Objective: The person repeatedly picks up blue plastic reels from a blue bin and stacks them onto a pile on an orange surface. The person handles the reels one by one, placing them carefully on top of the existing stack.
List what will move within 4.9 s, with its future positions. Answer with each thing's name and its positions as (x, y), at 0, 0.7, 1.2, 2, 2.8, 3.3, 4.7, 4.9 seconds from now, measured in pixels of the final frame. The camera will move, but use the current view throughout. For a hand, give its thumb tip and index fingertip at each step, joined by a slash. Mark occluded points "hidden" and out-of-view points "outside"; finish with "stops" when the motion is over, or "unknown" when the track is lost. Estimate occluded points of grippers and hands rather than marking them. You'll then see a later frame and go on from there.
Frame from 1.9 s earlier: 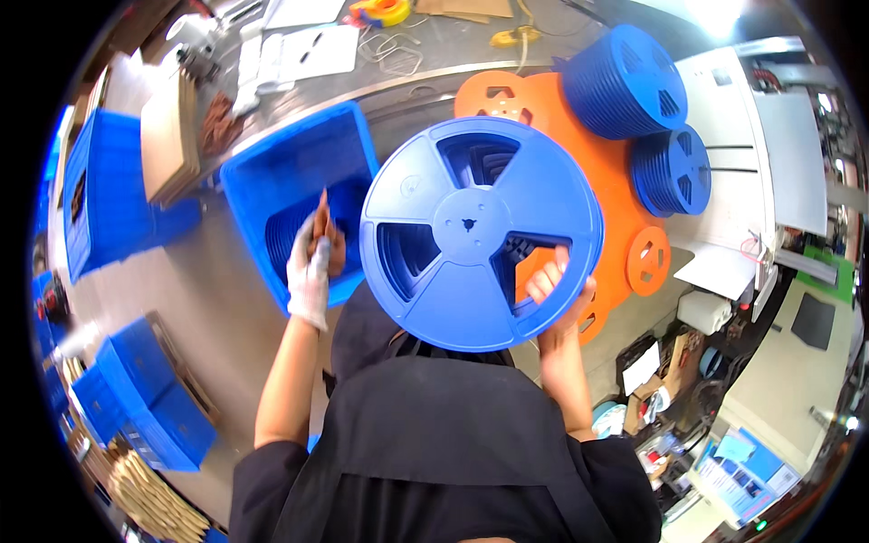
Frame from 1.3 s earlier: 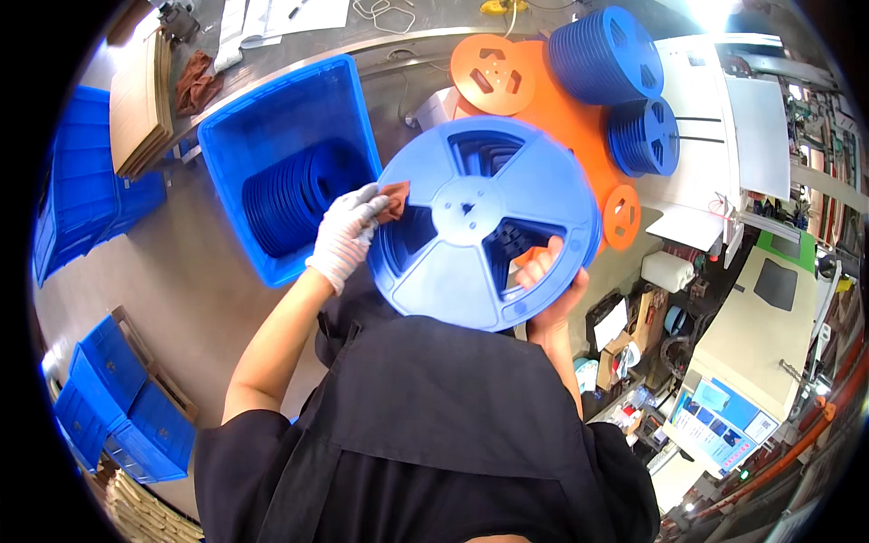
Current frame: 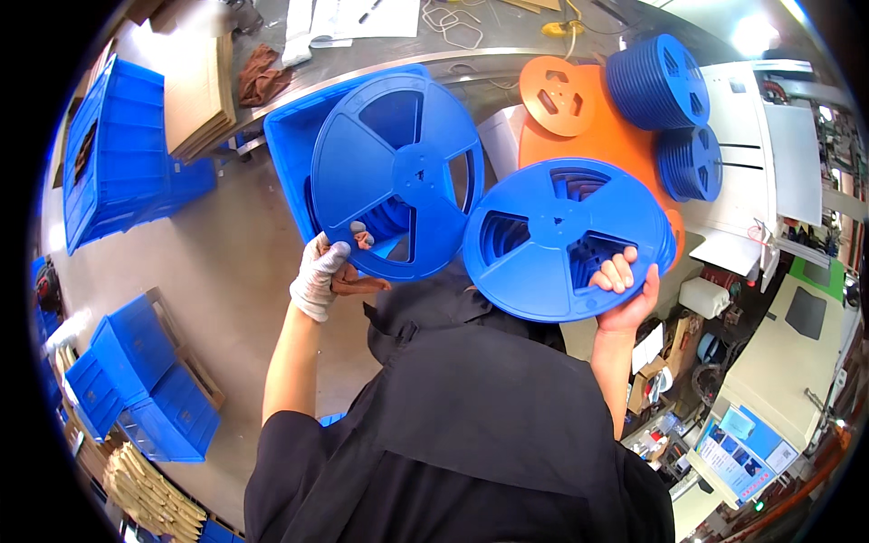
brown cloth: (353, 277) (378, 237) (402, 193) hidden (393, 251) hidden (390, 261) (399, 244)
blue plastic reel: (405, 176) (388, 186) (413, 181) hidden hidden hidden hidden hidden
blue plastic reel: (559, 231) (557, 235) (571, 233) (497, 198) (404, 194) (424, 178) hidden hidden
blue plastic reel: hidden hidden hidden (575, 233) (557, 232) (573, 217) (405, 193) (407, 192)
left hand: (346, 245)/(360, 227) (379, 212)/(386, 209) (408, 202)/(405, 174) (423, 275)/(437, 260) (397, 219)/(398, 216) (438, 230)/(446, 193) (387, 229)/(393, 223) (400, 218)/(402, 214)
right hand: (655, 267)/(634, 257) (646, 272)/(627, 266) (671, 300)/(648, 295) (649, 248)/(619, 236) (609, 254)/(596, 246) (676, 279)/(647, 275) (613, 255)/(603, 253) (612, 253)/(600, 254)

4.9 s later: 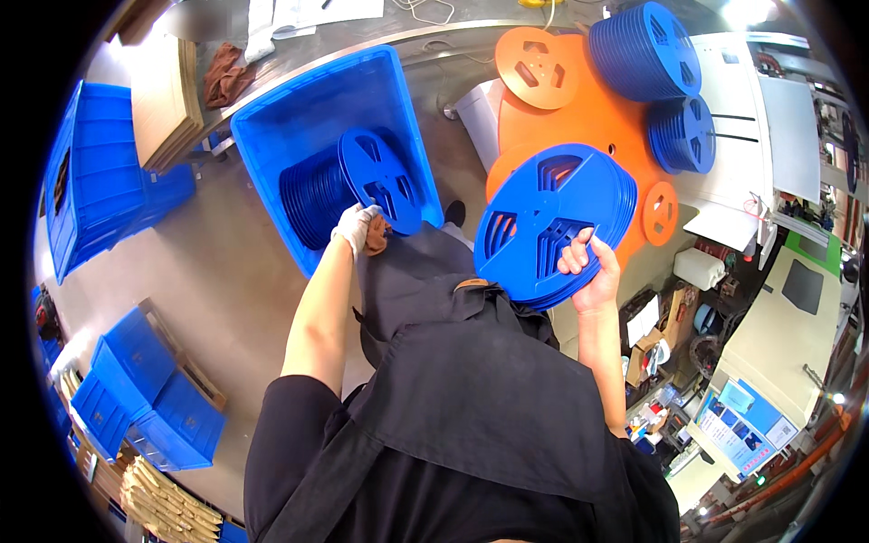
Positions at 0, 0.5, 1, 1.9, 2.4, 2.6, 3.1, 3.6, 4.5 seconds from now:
brown cloth: (376, 235) (417, 199) (391, 221) (361, 248) (394, 218) (415, 200) (420, 278) (374, 270) hidden
blue plastic reel: (379, 181) (409, 169) hidden hidden hidden hidden hidden hidden hidden
blue plastic reel: (547, 217) (576, 203) (542, 206) (363, 186) (404, 170) hidden hidden hidden hidden
blue plastic reel: hidden hidden (577, 245) (562, 234) (580, 209) (577, 209) (498, 179) (410, 170) (404, 168)
blue plastic reel: hidden hidden hidden hidden hidden hidden (600, 235) (567, 230) (574, 188)
left hand: (375, 208)/(377, 203) (441, 234)/(476, 223) (440, 251)/(454, 232) (353, 222)/(357, 213) (429, 225)/(461, 199) (448, 235)/(475, 222) (419, 245)/(430, 235) (360, 239)/(370, 228) (430, 210)/(470, 194)
right hand: (598, 237)/(585, 238) (679, 276)/(652, 274) (659, 234)/(614, 209) (620, 239)/(595, 240) (682, 279)/(654, 273) (685, 275)/(658, 269) (658, 234)/(622, 225) (635, 234)/(608, 230) (666, 260)/(642, 240)

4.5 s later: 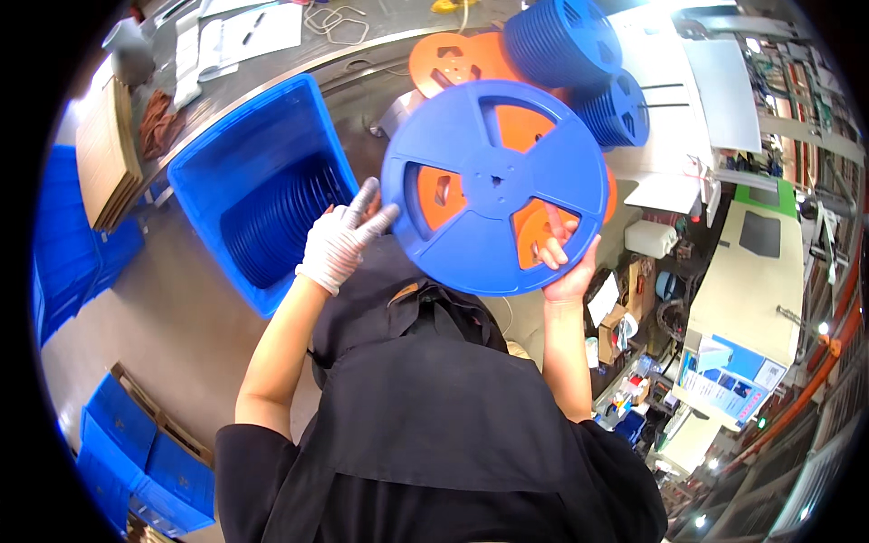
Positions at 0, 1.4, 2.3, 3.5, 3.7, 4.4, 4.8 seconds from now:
brown cloth: hidden (306, 300) (331, 241) hidden hidden hidden hidden
blue plastic reel: (494, 183) (311, 213) (319, 198) hidden hidden hidden hidden
blue plastic reel: hidden (497, 214) (490, 184) (381, 152) (343, 197) (294, 235) (333, 188)
left hand: (357, 231)/(392, 208) (288, 273)/(294, 272) (324, 224)/(318, 211) (409, 224)/(391, 169) (341, 238)/(377, 207) (293, 263)/(317, 249) (318, 231)/(319, 226)
right hand: (601, 234)/(572, 220) (571, 221)/(538, 214) (588, 230)/(553, 215) (406, 264)/(385, 215) (370, 328)/(343, 269) (381, 306)/(364, 269) (398, 205)/(379, 225)

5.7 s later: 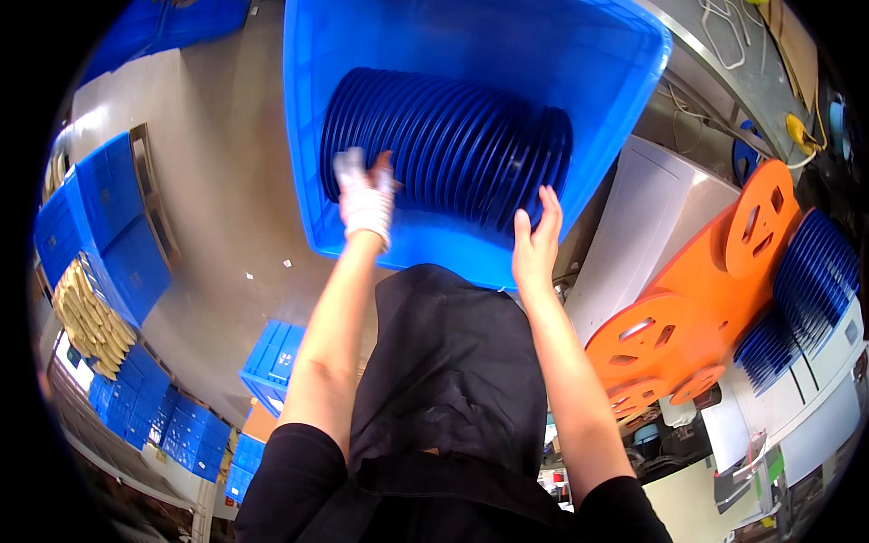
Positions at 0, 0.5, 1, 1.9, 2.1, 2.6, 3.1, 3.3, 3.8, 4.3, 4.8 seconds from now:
brown cloth: (383, 170) (427, 189) (420, 203) (507, 329) (566, 334) (547, 340) (527, 347) (512, 353) (436, 348) (380, 333) (403, 333)
row of blue plastic reels: (434, 147) (454, 148) (464, 147) (452, 163) stops
blue plastic reel: (841, 310) (841, 310) (841, 310) (841, 310) (841, 310) (826, 284) (814, 294) (791, 302) (674, 335) (650, 322) (657, 335)
left hand: (390, 170)/(362, 155) (407, 181)/(381, 163) (403, 198)/(371, 179) (512, 332)/(513, 306) (570, 338)/(567, 310) (503, 349)/(488, 325) (532, 351)/(523, 321) (527, 352)/(517, 320) (450, 342)/(449, 314) (389, 333)/(390, 304) (406, 340)/(406, 308)
right hand: (517, 213)/(539, 189) (490, 202)/(474, 171) (501, 246)/(495, 202) (770, 321)/(788, 312) (839, 264)/(843, 273) (820, 226)/(810, 224) (782, 282)/(782, 273) (742, 308)/(748, 301) (602, 357)/(605, 347) (574, 339)/(571, 330) (581, 348)/(589, 340)

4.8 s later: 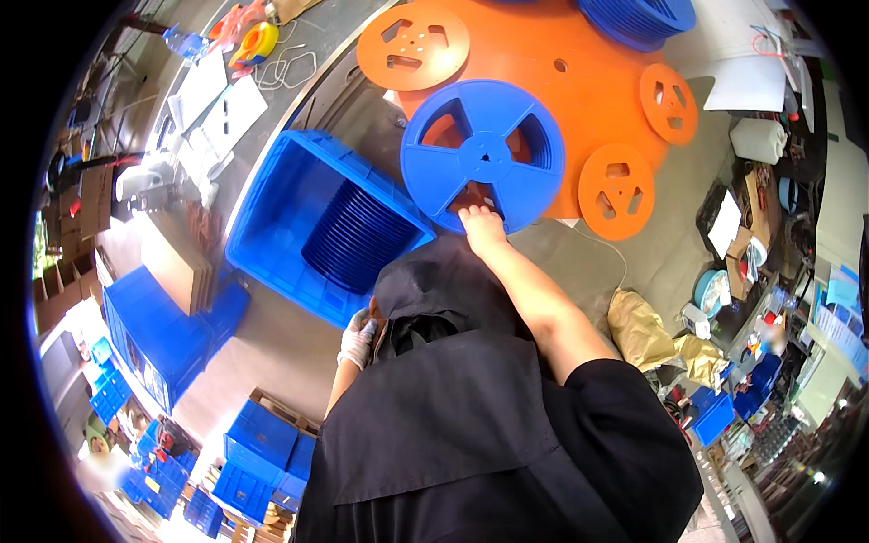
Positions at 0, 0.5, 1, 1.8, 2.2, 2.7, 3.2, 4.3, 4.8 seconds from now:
brown cloth: (376, 319) (379, 325) (293, 322) (342, 319) (341, 357) (342, 388) (349, 393) (290, 337) (304, 344)
blue plastic reel: (483, 157) (482, 156) (377, 241) (370, 258) (305, 266) (273, 323) (278, 335) hidden hidden
blue plastic reel: hidden hidden hidden hidden hidden (271, 287) (317, 287) (274, 300) (281, 311)
left hand: (374, 319)/(369, 308) (380, 324)/(374, 312) (298, 329)/(278, 313) (343, 343)/(334, 321) (334, 362)/(306, 335) (318, 384)/(322, 369) (320, 392)/(327, 375) (318, 336)/(314, 318) (332, 348)/(322, 334)
right hand: (471, 225)/(468, 215) (472, 242)/(469, 221) (454, 213)/(425, 247) (414, 239)/(405, 279) (357, 189)/(346, 231) (288, 201)/(296, 228) (358, 186)/(347, 219) (394, 201)/(380, 232) (378, 169)/(327, 217)

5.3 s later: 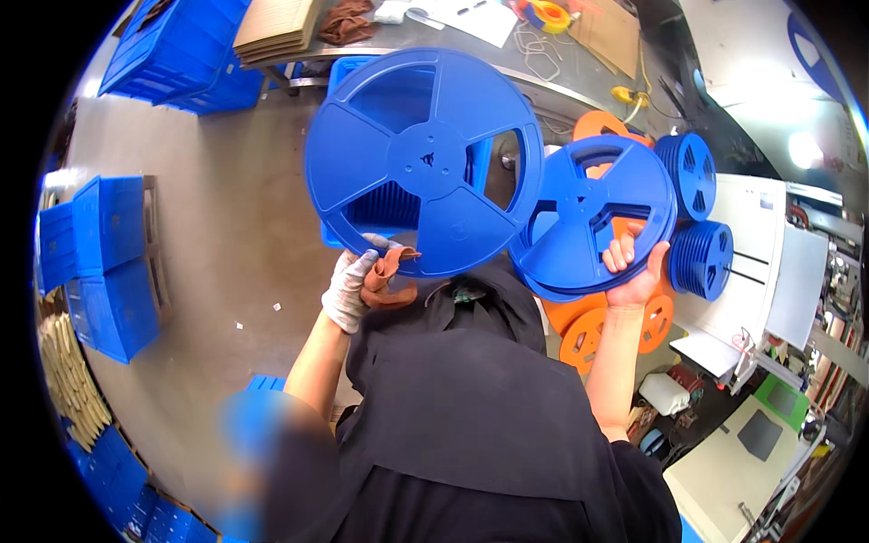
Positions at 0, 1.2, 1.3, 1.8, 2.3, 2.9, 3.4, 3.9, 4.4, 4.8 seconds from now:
brown cloth: (387, 277) (407, 194) (429, 197) (416, 207) (392, 259) (363, 238) (359, 238) (356, 238) (353, 238) (359, 135)
blue plastic reel: (426, 160) (356, 171) (356, 171) (356, 171) hidden hidden hidden hidden hidden hidden
blue plastic reel: (588, 210) (578, 185) (577, 183) (558, 186) (456, 158) (353, 169) (347, 171) (346, 165) (343, 166) hidden
blue plastic reel: hidden hidden hidden hidden (603, 227) (557, 225) (556, 232) (552, 222) (550, 181) (538, 174)
left hand: (376, 251)/(385, 244) (402, 202)/(401, 169) (427, 210)/(453, 198) (449, 242)/(468, 222) (378, 232)/(389, 224) (355, 219)/(350, 207) (345, 208)/(330, 193) (345, 199)/(330, 184) (348, 231)/(331, 218) (358, 147)/(349, 120)
right hand: (669, 247)/(633, 225) (678, 262)/(653, 257) (682, 261)/(658, 260) (685, 245)/(649, 224) (638, 218)/(614, 215) (600, 220)/(579, 222) (593, 236)/(571, 238) (591, 236)/(572, 228) (655, 243)/(621, 230) (653, 232)/(624, 230)

